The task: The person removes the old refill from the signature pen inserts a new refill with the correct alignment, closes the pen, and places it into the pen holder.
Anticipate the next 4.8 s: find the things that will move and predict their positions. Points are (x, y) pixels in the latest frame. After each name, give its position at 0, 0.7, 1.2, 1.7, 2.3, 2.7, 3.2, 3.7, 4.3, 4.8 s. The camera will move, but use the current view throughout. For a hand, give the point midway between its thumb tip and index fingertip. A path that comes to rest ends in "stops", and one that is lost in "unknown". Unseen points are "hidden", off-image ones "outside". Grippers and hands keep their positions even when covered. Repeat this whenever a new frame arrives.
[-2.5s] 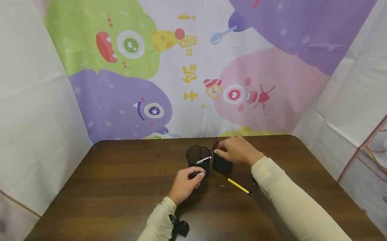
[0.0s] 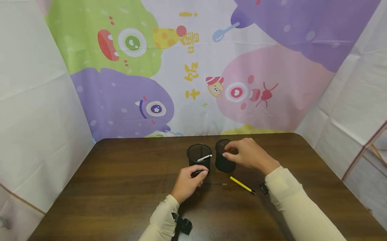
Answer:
thin pen refill: hidden (229, 145) (232, 144) (231, 154) (223, 164) (220, 169) (217, 171) (216, 172) (212, 173) (212, 173)
right hand: (221, 151) (228, 150) (229, 149) (230, 152) (221, 164) (217, 169) (215, 171) (215, 171) (210, 172) (211, 172)

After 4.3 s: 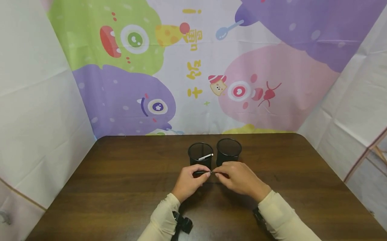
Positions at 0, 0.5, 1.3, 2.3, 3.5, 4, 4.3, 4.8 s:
right hand: (212, 171) (212, 171) (216, 171) (217, 171) (212, 173) (212, 173) (214, 172) (221, 172)

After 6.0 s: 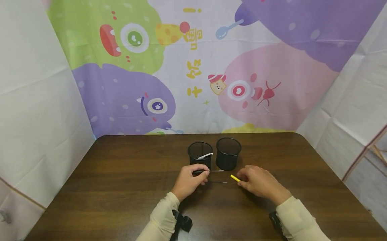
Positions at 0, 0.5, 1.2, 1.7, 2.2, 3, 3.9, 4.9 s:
yellow pen barrel: (239, 181) (242, 183) (241, 182) (242, 182) (242, 181) (241, 178) (235, 177) (232, 174)
right hand: (234, 178) (238, 182) (239, 181) (241, 181) (242, 180) (237, 177) (232, 177) (232, 174)

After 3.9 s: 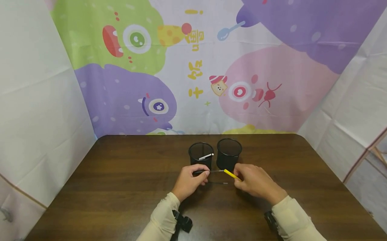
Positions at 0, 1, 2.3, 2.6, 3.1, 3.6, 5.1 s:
black pen grip section: (200, 171) (201, 172) (201, 171) (201, 170) (200, 170) (202, 168) (209, 170)
yellow pen barrel: (236, 177) (233, 175) (226, 175) (225, 174) (223, 172) (222, 172) (231, 172)
right hand: (233, 177) (232, 175) (226, 174) (224, 173) (222, 171) (219, 170) (222, 171)

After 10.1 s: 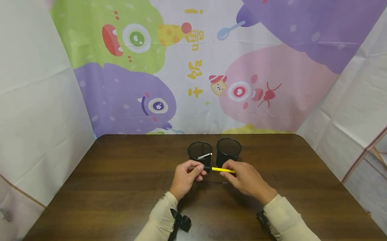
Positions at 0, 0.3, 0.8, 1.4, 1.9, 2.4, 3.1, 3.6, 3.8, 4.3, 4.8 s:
black pen grip section: (204, 167) (205, 168) (205, 168) (204, 169) (204, 168) (202, 165) (196, 158) (188, 150) (185, 147) (180, 141) (178, 136)
yellow pen barrel: (226, 171) (226, 170) (226, 171) (225, 171) (225, 170) (222, 170) (213, 172) (204, 164) (201, 161) (195, 154) (194, 148)
left hand: (202, 165) (202, 164) (203, 165) (201, 165) (201, 164) (207, 163) (200, 157) (193, 151) (190, 147) (185, 141) (184, 137)

